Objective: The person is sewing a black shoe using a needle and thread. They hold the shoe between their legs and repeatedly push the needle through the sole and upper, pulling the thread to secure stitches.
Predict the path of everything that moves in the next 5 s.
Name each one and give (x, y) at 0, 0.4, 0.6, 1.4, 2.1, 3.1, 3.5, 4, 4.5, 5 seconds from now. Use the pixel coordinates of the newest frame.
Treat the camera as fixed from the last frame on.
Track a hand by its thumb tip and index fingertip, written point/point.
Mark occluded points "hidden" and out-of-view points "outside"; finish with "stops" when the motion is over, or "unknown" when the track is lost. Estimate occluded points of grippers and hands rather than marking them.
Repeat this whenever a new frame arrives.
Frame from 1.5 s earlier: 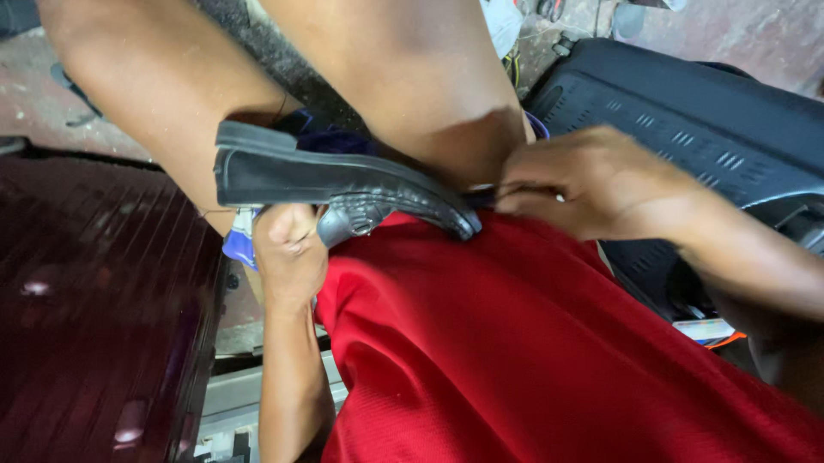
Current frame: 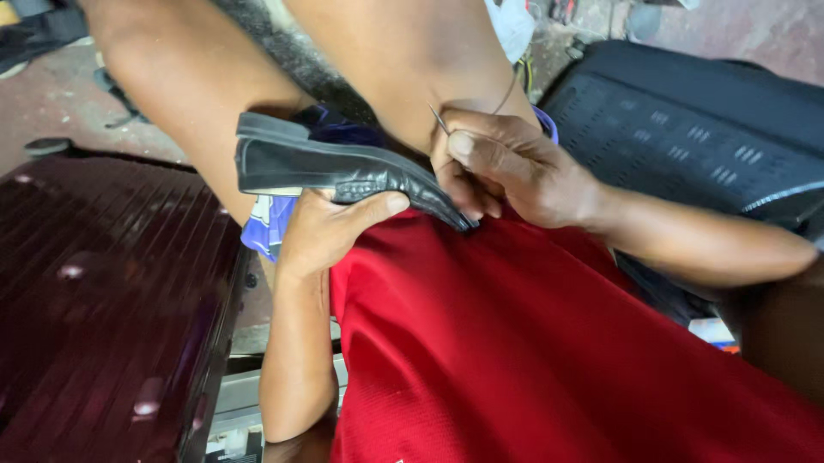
black leather loafer: (348, 170) (331, 201) (331, 199) (330, 183) (336, 176) (336, 178) (364, 166) (372, 172) (373, 183) (361, 185)
sewing awl with yellow handle: (443, 125) hidden hidden hidden hidden (492, 177) (513, 154) (516, 167) (527, 190) (518, 190)
black thread: (507, 93) (510, 105) (512, 111) (512, 111) (512, 111) hidden hidden hidden hidden hidden
left hand: (396, 213)/(391, 186) (338, 254)/(318, 182) (341, 256)/(325, 182) (398, 242)/(371, 193) (432, 212)/(411, 190) (217, 245)/(214, 246) (324, 221)/(316, 215) (330, 222)/(319, 213) (309, 232)/(308, 230) (328, 219)/(329, 212)
right hand: (465, 141)/(451, 178) (498, 200)/(461, 185) (479, 245)/(435, 243) (496, 210)/(449, 198) (478, 203)/(459, 193) (468, 196)/(454, 189) (488, 186)/(472, 164) (494, 191)/(470, 176) (493, 215)/(469, 200) (492, 200)/(473, 194)

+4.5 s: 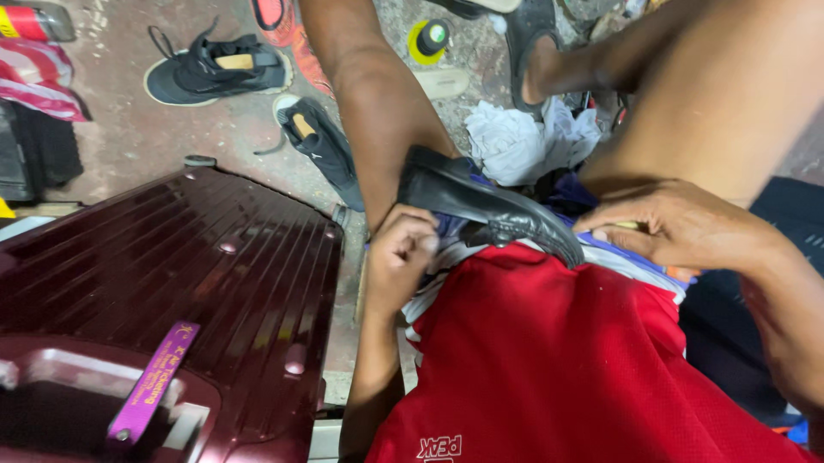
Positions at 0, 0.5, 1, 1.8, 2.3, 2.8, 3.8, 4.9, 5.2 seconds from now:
black leather loafer: (487, 208) (482, 206) (474, 201) (462, 203) (458, 198) (451, 194) (455, 195) (478, 174) (479, 172)
sewing awl with yellow handle: (626, 225) (621, 223) hidden hidden hidden hidden hidden hidden (658, 210)
black thread: hidden hidden hidden (611, 196) (632, 197) (612, 187) (584, 173) (613, 214) (625, 229)
left hand: (430, 239)/(428, 238) (442, 233)/(443, 228) (452, 224)/(472, 212) (477, 220)/(486, 208) (471, 221)/(482, 209) (477, 219)/(484, 207) (468, 217)/(473, 202) (549, 205)/(543, 202) (538, 213)/(538, 182)
right hand: (594, 243)/(568, 231) (598, 228)/(577, 224) (588, 235)/(574, 226) (574, 241)/(557, 223) (572, 235)/(565, 218) (558, 230)/(558, 219) (560, 232)/(595, 207) (573, 250)/(592, 223) (622, 239)/(615, 239)

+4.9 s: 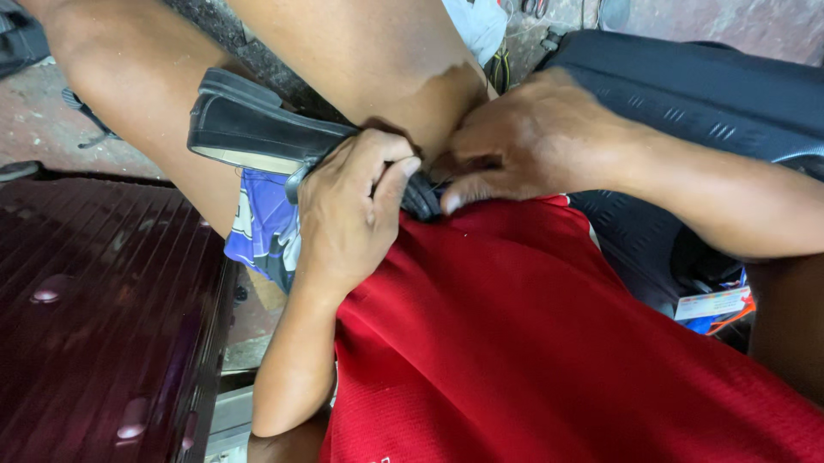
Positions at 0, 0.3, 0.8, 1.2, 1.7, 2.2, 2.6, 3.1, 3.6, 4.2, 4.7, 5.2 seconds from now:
black leather loafer: (303, 139) (291, 139) (293, 141) (285, 147) (297, 132) (313, 154) (304, 146) (319, 161) (312, 166) (310, 164) (306, 171) (308, 173)
sewing awl with yellow handle: hidden (536, 143) (441, 182) (442, 183) (444, 183) (446, 183) (449, 174) (473, 150) (461, 168) (453, 165) (448, 173) (448, 177)
black thread: (474, 166) (483, 188) (400, 173) (428, 90) (458, 92) (466, 92) (471, 89) (430, 144) (313, 177) (208, 206) (473, 94) (478, 100)
left hand: (410, 159)/(400, 158) (388, 178)/(378, 136) (456, 211)/(395, 96) (459, 214)/(388, 94) (428, 195)/(401, 121) (310, 201)/(321, 195) (288, 184)/(291, 189) (314, 206)/(297, 185) (291, 217)/(258, 251) (209, 223)/(210, 232) (314, 204)/(299, 212) (302, 189)/(299, 188)
right hand: (456, 208)/(478, 166) (499, 189)/(494, 189) (440, 195)/(443, 175) (534, 87)/(513, 63) (484, 178)/(445, 142) (419, 220)/(403, 150) (419, 213)/(402, 152) (447, 196)/(419, 141) (436, 211)/(408, 162) (432, 211)/(404, 160) (426, 216)/(399, 164) (428, 219)/(402, 163)

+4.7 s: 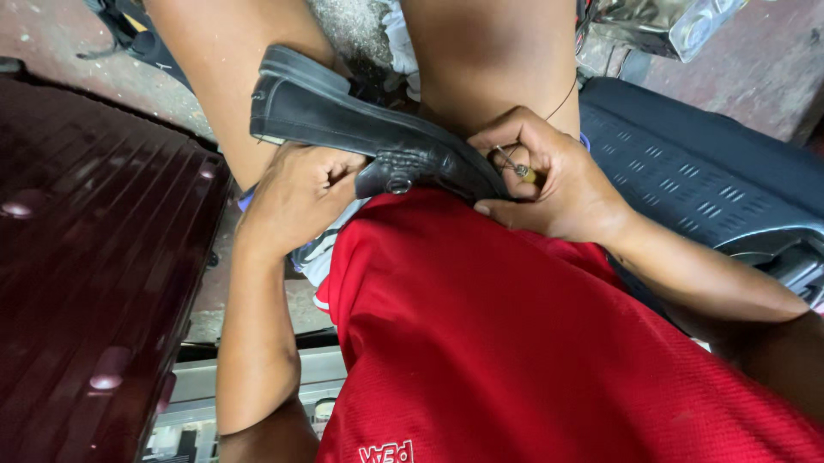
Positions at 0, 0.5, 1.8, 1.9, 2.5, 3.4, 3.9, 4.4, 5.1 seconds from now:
black leather loafer: (373, 131) (375, 134) (365, 133) (365, 130) (373, 144) (364, 132) (368, 139) (383, 117) (339, 158)
black thread: (564, 100) (568, 108) (555, 105) (561, 103) (554, 111) (555, 103) (571, 95) (565, 75) (568, 105)
left hand: (367, 169)/(348, 172) (362, 149)/(357, 148) (361, 149)/(360, 155) (358, 148)/(365, 148) (381, 184)/(387, 166) (367, 164)/(349, 171) (354, 166)/(343, 157) (437, 168)/(431, 146) (358, 238)/(341, 180)
right hand: (483, 208)/(476, 149) (483, 211)/(476, 149) (477, 209)/(464, 139) (470, 202)/(462, 145) (547, 228)/(519, 128) (459, 164)/(479, 176) (482, 147)/(497, 166) (520, 112)/(504, 152) (523, 238)/(485, 227)

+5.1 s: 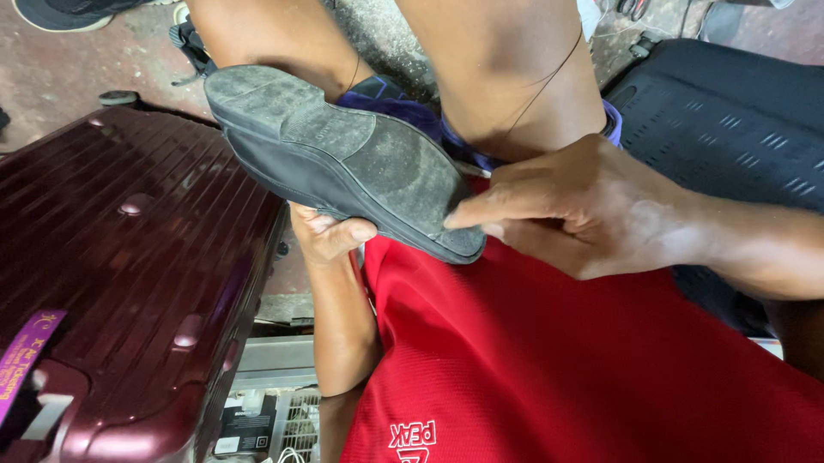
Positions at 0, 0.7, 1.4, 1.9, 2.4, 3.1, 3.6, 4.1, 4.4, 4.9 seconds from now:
black leather loafer: (345, 165) (361, 139) (372, 124) (398, 129) (405, 117) (414, 121) (421, 127) (415, 130) (409, 137) (398, 143)
sewing awl with yellow handle: hidden hidden hidden (508, 142) (566, 108) (580, 113) hidden hidden hidden hidden
black thread: (541, 90) (541, 90) (541, 90) (398, 124) (268, 155) (246, 168) (396, 129) (541, 92) (526, 94) (546, 103)
left hand: (367, 235)/(350, 184) (408, 203)/(393, 166) (452, 183)/(434, 152) (415, 195)/(409, 153) (268, 194)/(242, 190) (310, 148)/(329, 149) (420, 156)/(436, 144) (437, 173)/(443, 153) (429, 173)/(445, 154) (423, 179)/(437, 160)
right hand: (509, 225)/(465, 217) (513, 192)/(474, 175) (499, 165)/(485, 160) (515, 143)/(508, 137) (538, 127)/(513, 119) (558, 131)/(525, 124) (550, 145)/(520, 138) (559, 180)/(531, 157) (555, 173)/(522, 152) (523, 185)/(506, 163)

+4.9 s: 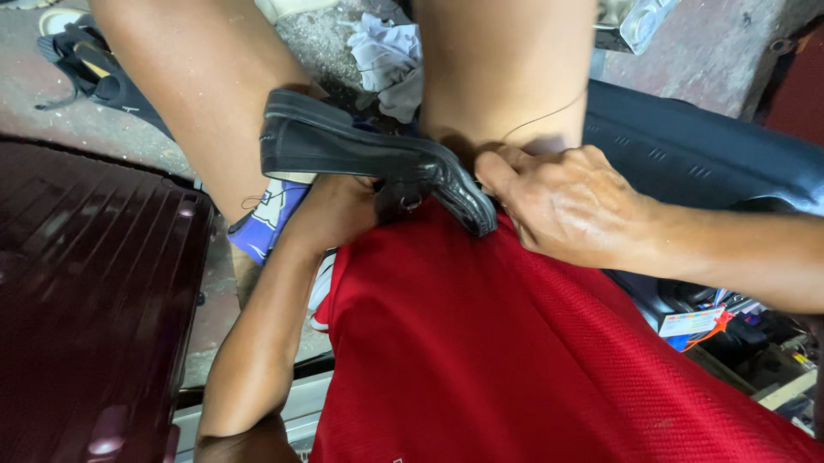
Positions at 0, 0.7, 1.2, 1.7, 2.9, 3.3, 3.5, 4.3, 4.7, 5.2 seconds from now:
black leather loafer: (380, 157) (384, 155) (400, 155) (386, 153) (381, 129) (369, 143) (361, 140) (382, 147) (383, 142) (392, 136)
sewing awl with yellow handle: hidden hidden hidden (493, 188) hidden (539, 209) (594, 179) hidden hidden (528, 190)
black thread: (543, 118) (608, 144) (538, 117) (496, 119) (516, 92) (562, 139) (553, 138) (505, 132) (528, 124) (527, 123)
left hand: (408, 194)/(422, 173) (404, 191)/(416, 164) (401, 191)/(414, 164) (396, 189)/(414, 172) (503, 175)/(502, 170) (448, 196)/(450, 120) (482, 220)/(495, 137) (513, 244)/(507, 102) (516, 224)/(527, 103) (359, 184)/(383, 162)
right hand: (519, 197)/(504, 176) (505, 217)/(500, 198) (534, 215)/(518, 186) (506, 200)/(524, 175) (536, 237)/(535, 176) (513, 228)/(511, 228) (553, 208)/(550, 202) (700, 73)/(711, 63) (525, 195)/(498, 163) (495, 221)/(487, 159)

